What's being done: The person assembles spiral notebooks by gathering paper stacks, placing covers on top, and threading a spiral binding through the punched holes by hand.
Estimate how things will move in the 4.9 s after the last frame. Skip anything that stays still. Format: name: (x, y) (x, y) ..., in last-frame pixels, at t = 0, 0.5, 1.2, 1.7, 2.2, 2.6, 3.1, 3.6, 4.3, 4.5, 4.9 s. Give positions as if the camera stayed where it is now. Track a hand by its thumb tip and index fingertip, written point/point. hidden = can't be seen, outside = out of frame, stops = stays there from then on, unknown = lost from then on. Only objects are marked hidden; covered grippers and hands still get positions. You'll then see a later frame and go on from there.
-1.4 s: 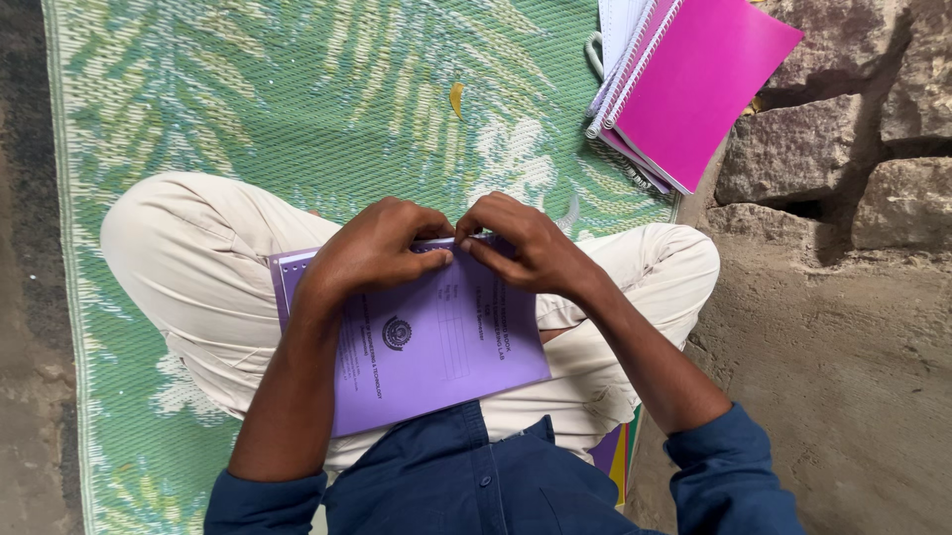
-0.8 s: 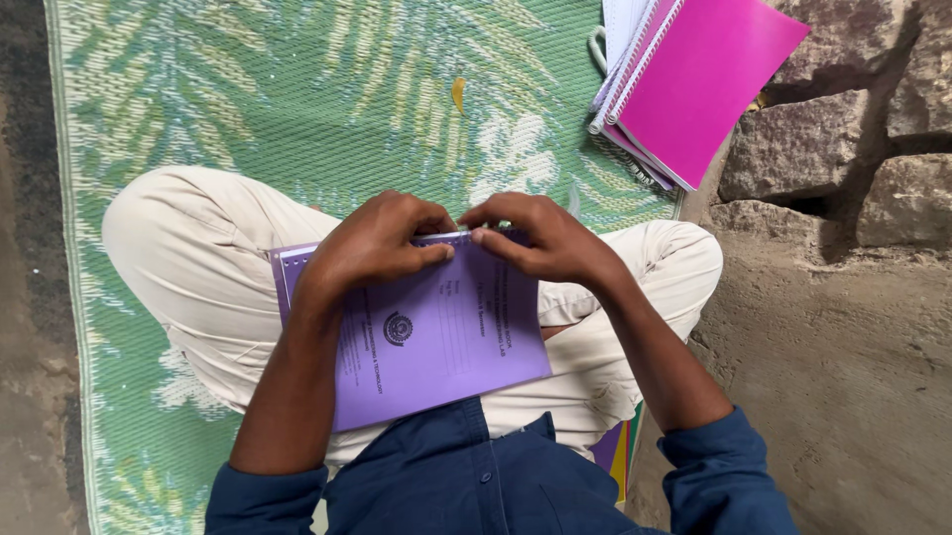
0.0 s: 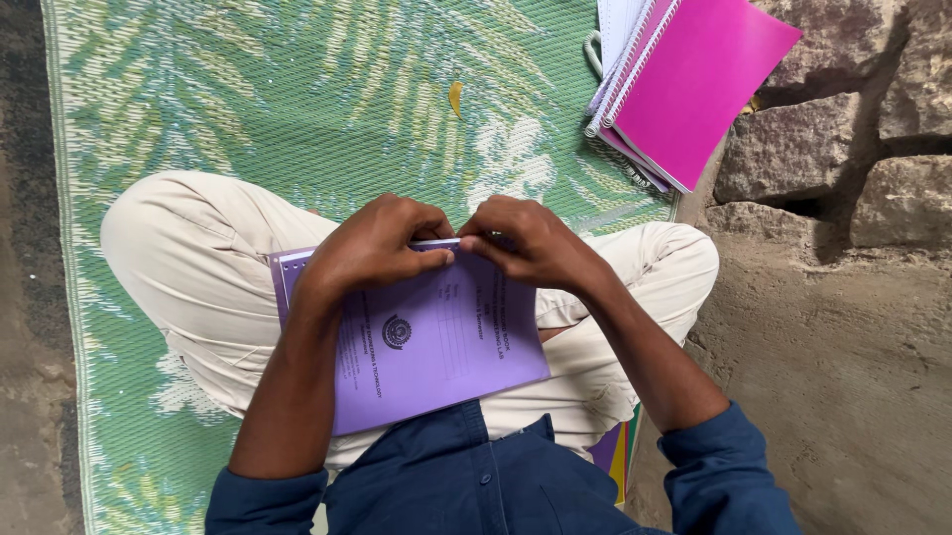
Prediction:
purple-covered punched paper stack: (412, 328) (411, 329) (425, 378) (483, 251) (512, 155) (500, 183) (509, 181) (498, 193) (491, 211) stops
clear plastic spiral coil: (553, 230) (548, 230) (524, 280) (615, 250) (600, 196) (596, 203) (597, 197) (582, 180) (608, 200) (606, 206) (603, 211)
left hand: (446, 264)/(444, 241) (447, 257)/(445, 238) (301, 336)/(323, 287) (407, 292)/(396, 258) (446, 187)/(451, 157) (358, 175)/(375, 111) (513, 160)/(524, 165) (480, 174)/(500, 167) (503, 211)/(515, 199) stops
right hand: (463, 248)/(470, 239) (470, 253)/(476, 235) (520, 322)/(507, 301) (611, 262)/(601, 241) (577, 206)/(576, 187) (579, 201)/(575, 186) (565, 209)/(566, 198) (674, 175)/(695, 148) (532, 207)/(540, 195) stops

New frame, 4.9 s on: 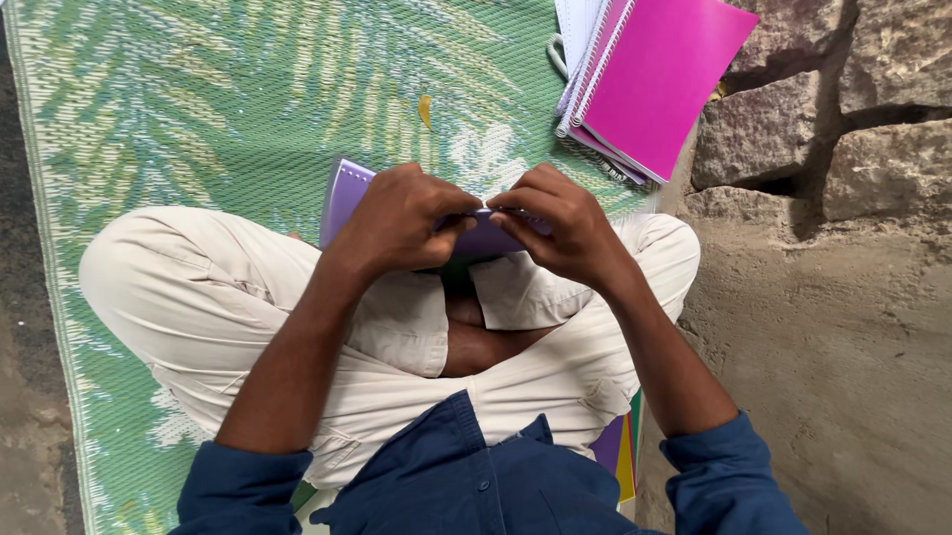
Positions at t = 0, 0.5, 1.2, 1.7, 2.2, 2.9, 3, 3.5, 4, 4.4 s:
purple-covered punched paper stack: (454, 224) (451, 226) (453, 223) (453, 222) (442, 206) (440, 206) (441, 206) (441, 207) (445, 216) (446, 216)
left hand: (469, 227)/(481, 212) (465, 229)/(480, 212) (469, 229)/(485, 211) (469, 224)/(483, 204) (443, 201)/(476, 188) (441, 204)/(475, 187) (441, 207)/(473, 187) (443, 206)/(474, 188) (465, 211)/(471, 201) (464, 213)/(476, 198)
right hand: (496, 221)/(496, 206) (493, 226)/(497, 212) (500, 214)/(504, 208) (498, 226)/(500, 191) (542, 192)/(560, 185) (516, 203)/(520, 189) (518, 203)/(522, 189) (498, 209)/(500, 183) (495, 210)/(490, 196) (487, 214)/(491, 195)

